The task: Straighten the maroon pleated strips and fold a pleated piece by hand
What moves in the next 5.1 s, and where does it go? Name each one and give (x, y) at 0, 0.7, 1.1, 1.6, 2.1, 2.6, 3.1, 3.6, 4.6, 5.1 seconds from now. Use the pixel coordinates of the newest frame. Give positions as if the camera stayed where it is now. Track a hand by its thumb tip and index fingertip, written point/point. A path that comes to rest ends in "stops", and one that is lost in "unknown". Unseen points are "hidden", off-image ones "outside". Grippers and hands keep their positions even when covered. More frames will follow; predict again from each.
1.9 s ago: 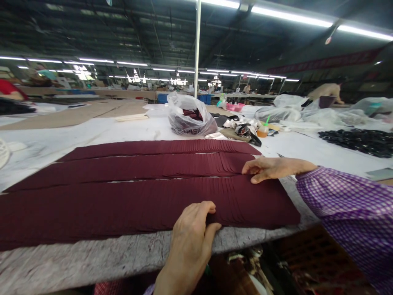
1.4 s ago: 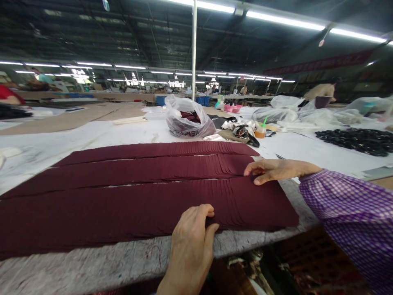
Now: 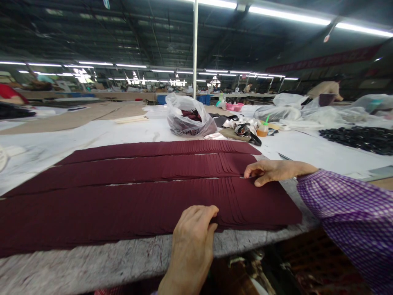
left hand: (210, 221)/(219, 214) (210, 222)/(219, 214) (215, 222)/(225, 221) (214, 223)/(228, 221) (211, 225)/(226, 219) (226, 221)/(237, 215) (225, 223)/(238, 212) (227, 224)/(238, 213) (229, 223)/(239, 205) (225, 227)/(240, 210)
right hand: (257, 186)/(247, 180) (256, 185)/(246, 179) (256, 186)/(245, 180) (256, 187)/(246, 180) (256, 188)/(248, 181) (255, 184)/(249, 179) (258, 185)/(253, 180) (257, 183)/(253, 178) (262, 185)/(258, 179) (266, 186)/(259, 178)

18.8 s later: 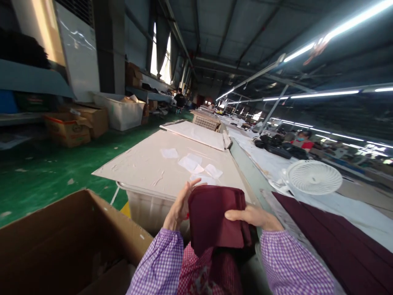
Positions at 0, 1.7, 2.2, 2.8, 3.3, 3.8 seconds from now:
stack of maroon fabric pieces: (216, 217) hidden (268, 246) (265, 255) (260, 252) (260, 254)

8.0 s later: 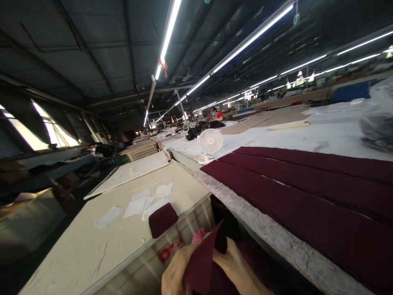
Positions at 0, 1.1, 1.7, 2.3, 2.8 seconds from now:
stack of maroon fabric pieces: (206, 264) (198, 261) (195, 260) (194, 256) (195, 260)
right hand: (207, 251)/(202, 248) (203, 242)/(201, 240) (209, 245)/(208, 232) (207, 249)/(204, 243) (205, 251)/(199, 242)

